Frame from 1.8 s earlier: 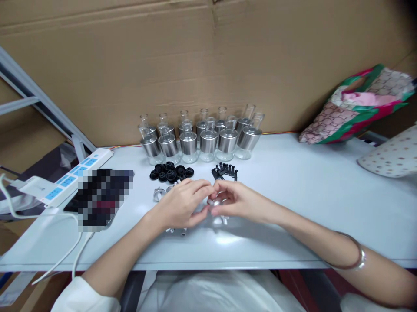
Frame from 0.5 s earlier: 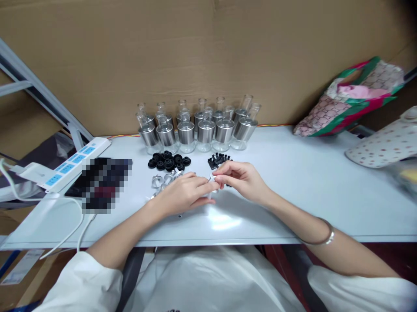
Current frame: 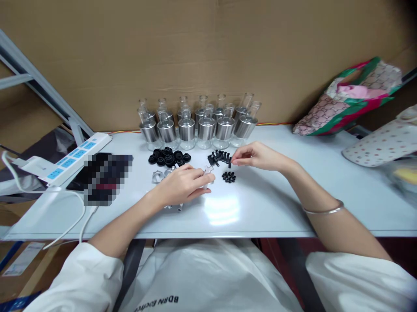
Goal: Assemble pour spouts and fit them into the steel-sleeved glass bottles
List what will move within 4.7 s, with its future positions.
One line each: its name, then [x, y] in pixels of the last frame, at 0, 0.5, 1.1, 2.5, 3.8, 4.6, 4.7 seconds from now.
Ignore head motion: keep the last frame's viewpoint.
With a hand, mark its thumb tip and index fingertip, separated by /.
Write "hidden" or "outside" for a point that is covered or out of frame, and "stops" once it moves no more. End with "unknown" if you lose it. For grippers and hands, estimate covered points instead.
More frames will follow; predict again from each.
small black plug: hidden [231, 170] [217, 168] [215, 174] [215, 172] hidden hidden
left hand: [211, 191]/[211, 181] [211, 192]/[212, 183] [211, 192]/[213, 181] [203, 181]/[206, 184] [203, 182]/[208, 181] [205, 181]/[211, 177] [207, 182]/[212, 175]
right hand: [231, 163]/[233, 165] [235, 176]/[233, 175] [217, 170]/[212, 166] [214, 176]/[220, 181] [216, 173]/[221, 182] [212, 173]/[217, 187] [211, 173]/[213, 184]

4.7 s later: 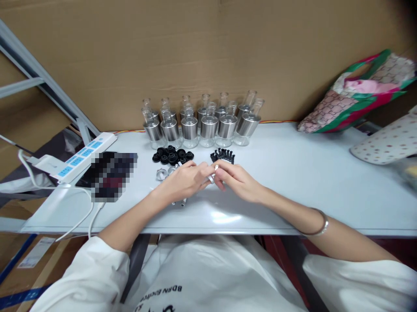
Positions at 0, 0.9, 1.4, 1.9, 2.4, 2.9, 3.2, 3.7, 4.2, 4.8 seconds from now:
silver pour spout: [214, 172] [218, 160] [219, 156] [219, 157] [219, 156] [225, 165] [223, 168] [219, 169] [222, 168] [223, 167]
black ribbed stopper: hidden hidden hidden hidden [173, 159] [204, 165] [208, 169] [208, 169] [211, 169] [213, 169]
left hand: [209, 178]/[214, 172] [182, 157]/[184, 153] [171, 154]/[171, 155] [170, 155]/[171, 157] [173, 155]/[173, 155] [202, 162]/[193, 163] [204, 168]/[196, 167] [199, 170]/[198, 169] [203, 170]/[206, 164] [206, 170]/[212, 163]
right hand: [214, 170]/[215, 181] [222, 164]/[219, 164] [222, 159]/[221, 160] [222, 160]/[221, 158] [223, 159]/[222, 158] [226, 169]/[224, 168] [224, 171]/[222, 168] [221, 173]/[217, 171] [224, 171]/[220, 168] [226, 170]/[222, 167]

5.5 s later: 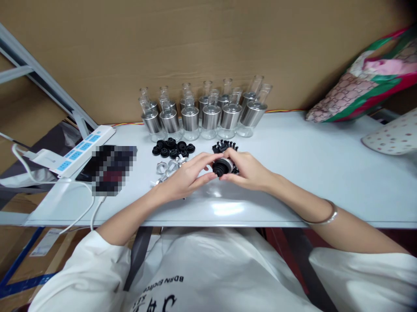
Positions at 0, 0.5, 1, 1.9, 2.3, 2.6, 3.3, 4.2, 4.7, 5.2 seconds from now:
silver pour spout: [225, 163] [219, 173] [219, 172] [222, 170] [222, 170] [222, 170] [221, 166] [219, 178] [215, 164] [215, 160]
black ribbed stopper: [220, 168] [218, 180] [218, 178] [221, 177] [221, 176] [222, 176] [220, 173] [218, 184] [215, 171] [217, 166]
left hand: [215, 176]/[228, 157] [209, 185]/[218, 172] [212, 184]/[217, 171] [221, 185]/[222, 170] [221, 183]/[222, 171] [222, 185]/[222, 172] [216, 177]/[221, 169] [212, 192]/[214, 179] [211, 177]/[215, 166] [216, 174]/[220, 159]
right hand: [217, 179]/[223, 166] [211, 191]/[217, 176] [217, 186]/[214, 175] [224, 185]/[219, 176] [225, 185]/[219, 176] [226, 186]/[217, 177] [221, 180]/[212, 178] [219, 189]/[215, 188] [216, 178]/[212, 166] [217, 171]/[220, 156]

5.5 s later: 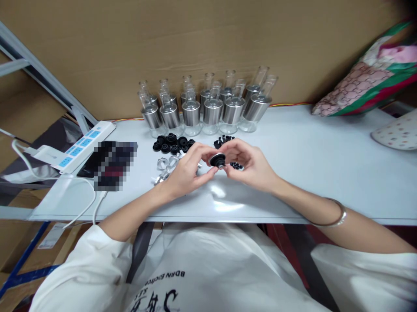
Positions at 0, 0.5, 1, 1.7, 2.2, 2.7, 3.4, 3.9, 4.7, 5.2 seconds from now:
silver pour spout: [216, 154] [214, 154] [214, 155] [213, 158] [223, 163] [218, 156] stops
black ribbed stopper: [218, 161] [215, 163] [215, 164] [209, 170] [216, 171] [215, 167] [215, 167] [216, 168] [216, 168] [218, 171]
black spout flip cap: hidden hidden hidden hidden [228, 142] [229, 141] [230, 145] [227, 147] [223, 146] [218, 146]
left hand: [217, 168]/[220, 154] [215, 169]/[219, 156] [216, 171]/[220, 155] [208, 172]/[217, 164] [216, 176]/[226, 164] [216, 172]/[223, 160] [218, 172]/[222, 160] [218, 171]/[223, 161] [217, 172]/[222, 160] [218, 177]/[222, 160]
right hand: [220, 169]/[221, 155] [220, 169]/[220, 157] [220, 168]/[219, 162] [235, 144]/[231, 143] [231, 143]/[229, 144] [234, 141]/[236, 143] [233, 147]/[236, 151] [233, 147]/[236, 152] [228, 152]/[233, 156] [227, 157]/[221, 150]

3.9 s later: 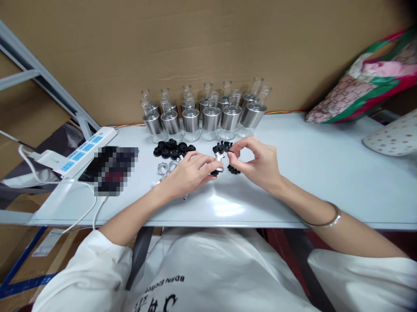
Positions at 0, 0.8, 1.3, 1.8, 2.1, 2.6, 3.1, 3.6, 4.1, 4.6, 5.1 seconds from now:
black spout flip cap: [225, 153] [221, 152] [217, 152] [213, 151] [210, 151] [208, 149] [211, 149] [209, 157] [214, 153] [219, 153] [218, 150]
left hand: [216, 176]/[221, 166] [215, 176]/[220, 165] [217, 182]/[220, 165] [215, 181]/[219, 165] [214, 179]/[219, 164] [217, 180]/[216, 163] [214, 176]/[209, 171] [215, 181]/[207, 173] [214, 178]/[207, 176] [218, 184]/[217, 168] [216, 182]/[211, 175]
right hand: [231, 153]/[234, 158] [226, 157]/[231, 161] [225, 162]/[219, 156] [220, 176]/[216, 153] [221, 173]/[214, 153] [222, 169]/[212, 157] [217, 177]/[216, 158] [218, 177]/[221, 176] [213, 173]/[226, 173] [216, 177]/[223, 177] [215, 176]/[223, 171]

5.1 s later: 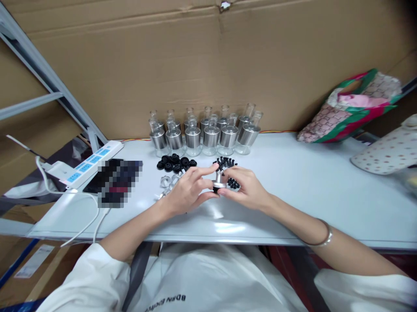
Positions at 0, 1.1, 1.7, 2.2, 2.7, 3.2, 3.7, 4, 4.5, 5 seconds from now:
silver pour spout: [218, 180] [262, 124] [252, 173] [246, 165] [229, 144] [227, 145] [228, 146] [226, 146] [225, 149] [226, 150]
black ribbed stopper: [217, 190] [266, 132] [245, 182] [239, 174] [224, 153] [225, 154] [224, 154] [223, 154] [222, 158] [223, 158]
black spout flip cap: [218, 166] [260, 118] [263, 158] [259, 151] [237, 129] [230, 131] [236, 133] [232, 132] [229, 135] [230, 136]
steel-sleeved glass bottle: [248, 135] [254, 135] [231, 185] [222, 192] stops
left hand: [217, 196]/[213, 188] [234, 232]/[246, 227] [237, 222]/[231, 188] [236, 223]/[232, 205] stops
right hand: [216, 189]/[223, 185] [249, 128]/[259, 126] [255, 180]/[248, 167] [250, 177]/[236, 158] [232, 152]/[231, 123] [231, 159]/[225, 138] [211, 183]/[228, 145] [208, 185]/[223, 147] [208, 182]/[222, 153] [211, 181]/[223, 154]

